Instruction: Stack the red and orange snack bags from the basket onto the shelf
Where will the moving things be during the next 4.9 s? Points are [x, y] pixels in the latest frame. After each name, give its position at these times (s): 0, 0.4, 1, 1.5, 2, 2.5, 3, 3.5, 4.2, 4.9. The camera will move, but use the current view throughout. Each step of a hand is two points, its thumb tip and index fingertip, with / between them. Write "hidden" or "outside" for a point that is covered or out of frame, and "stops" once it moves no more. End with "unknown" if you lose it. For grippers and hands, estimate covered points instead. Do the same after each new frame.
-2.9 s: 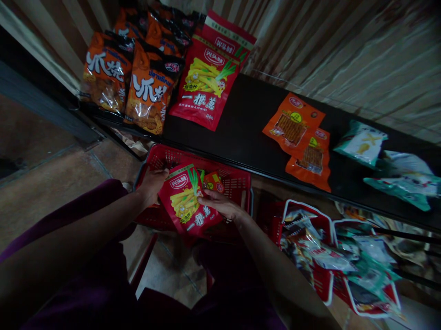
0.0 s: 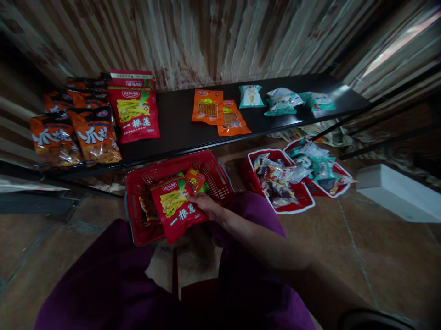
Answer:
red snack bag with yellow sticks and green onion picture: [177, 206] [179, 194] [165, 188] [171, 189] [171, 188] [175, 187] [179, 183] [163, 187] [184, 209] [187, 210]
right hand: [186, 198]/[186, 200] [186, 185]/[188, 186] [183, 199]/[182, 195] [184, 202]/[186, 194] [189, 199]/[188, 197] [195, 194]/[193, 193] [198, 188]/[192, 188] [186, 218]/[177, 207] [190, 179]/[189, 182] [190, 176]/[189, 179]

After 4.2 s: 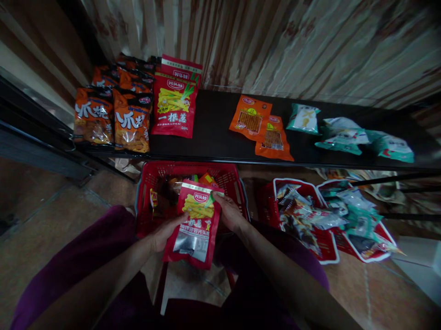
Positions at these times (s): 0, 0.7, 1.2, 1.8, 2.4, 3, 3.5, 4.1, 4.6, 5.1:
red snack bag with yellow sticks and green onion picture: [196, 223] [199, 224] [197, 213] [201, 211] [195, 200] [199, 199] [192, 196] [191, 197] [194, 194] [197, 196]
left hand: [190, 216]/[195, 222] [189, 208]/[196, 216] [185, 201]/[193, 204] [187, 202]/[192, 203] [184, 200]/[184, 201] [190, 206]/[191, 203] [185, 205]/[185, 201] [183, 204]/[183, 201] unknown
right hand: [212, 193]/[209, 195] [212, 189]/[209, 190] [210, 194]/[209, 196] [214, 192]/[214, 194] [210, 203]/[208, 203] [214, 201]/[212, 202] [208, 211]/[208, 207] [208, 216]/[205, 206] [208, 215]/[206, 194] [207, 217]/[207, 196]

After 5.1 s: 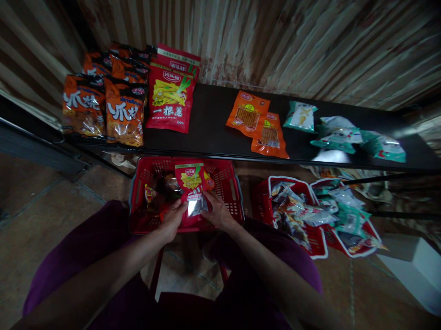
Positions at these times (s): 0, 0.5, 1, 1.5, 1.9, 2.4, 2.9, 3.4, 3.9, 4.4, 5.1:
red snack bag with yellow sticks and green onion picture: [192, 192] [198, 192] [201, 198] [198, 201] [195, 197] [196, 197] [199, 200] [205, 126] [176, 99] [169, 102] [169, 104]
left hand: [189, 202]/[188, 197] [197, 211]/[199, 200] [191, 213]/[201, 206] [193, 205]/[190, 200] [190, 205]/[186, 197] [192, 210]/[187, 198] [186, 217]/[187, 203] [178, 158]/[175, 137] [170, 145]/[169, 125] [169, 146]/[168, 127] [170, 146]/[166, 129]
right hand: [202, 212]/[202, 192] [200, 205]/[194, 200] [202, 203]/[199, 200] [203, 200]/[202, 199] [200, 211]/[199, 200] [202, 205]/[201, 200] [200, 217]/[200, 207] [205, 158]/[205, 146] [181, 116]/[185, 113] [175, 114]/[181, 112] [181, 110]/[183, 118]

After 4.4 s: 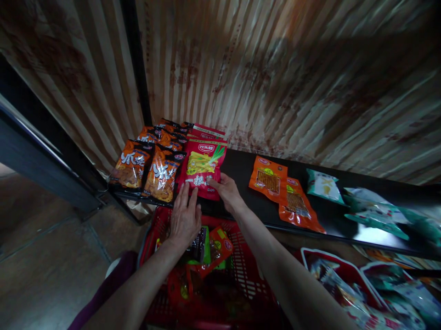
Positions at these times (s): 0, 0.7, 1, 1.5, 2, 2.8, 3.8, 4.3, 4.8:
left hand: [197, 206]/[198, 188] [197, 206]/[195, 189] [198, 205]/[195, 187] [197, 202]/[202, 184] [199, 199]/[201, 183] [202, 195]/[204, 180] [200, 193]/[202, 178] stops
right hand: [206, 179]/[209, 175] [210, 173]/[209, 178] [213, 170]/[209, 174] [219, 166]/[218, 160] [217, 163]/[216, 158] [216, 158]/[218, 154] [217, 150]/[216, 154] [218, 149]/[217, 153] [220, 147]/[216, 149]

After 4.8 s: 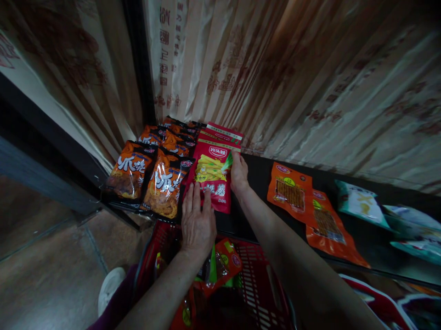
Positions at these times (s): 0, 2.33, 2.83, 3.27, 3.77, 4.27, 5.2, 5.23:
left hand: [209, 208]/[210, 189] [158, 198]/[144, 174] [158, 190]/[147, 169] [157, 189]/[150, 169] [154, 197]/[150, 175] [201, 225]/[204, 205] [205, 218]/[204, 198] [205, 218]/[204, 198]

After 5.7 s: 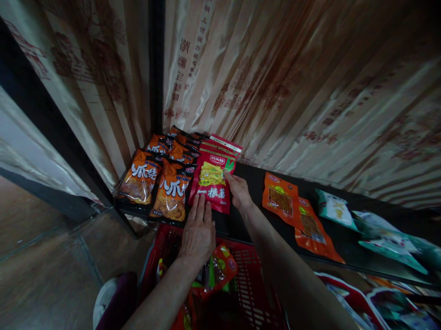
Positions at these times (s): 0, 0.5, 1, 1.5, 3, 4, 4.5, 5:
right hand: [222, 171]/[224, 175] [227, 169]/[226, 173] [236, 159]/[230, 163] [227, 178]/[234, 165] [228, 185]/[229, 180] unknown

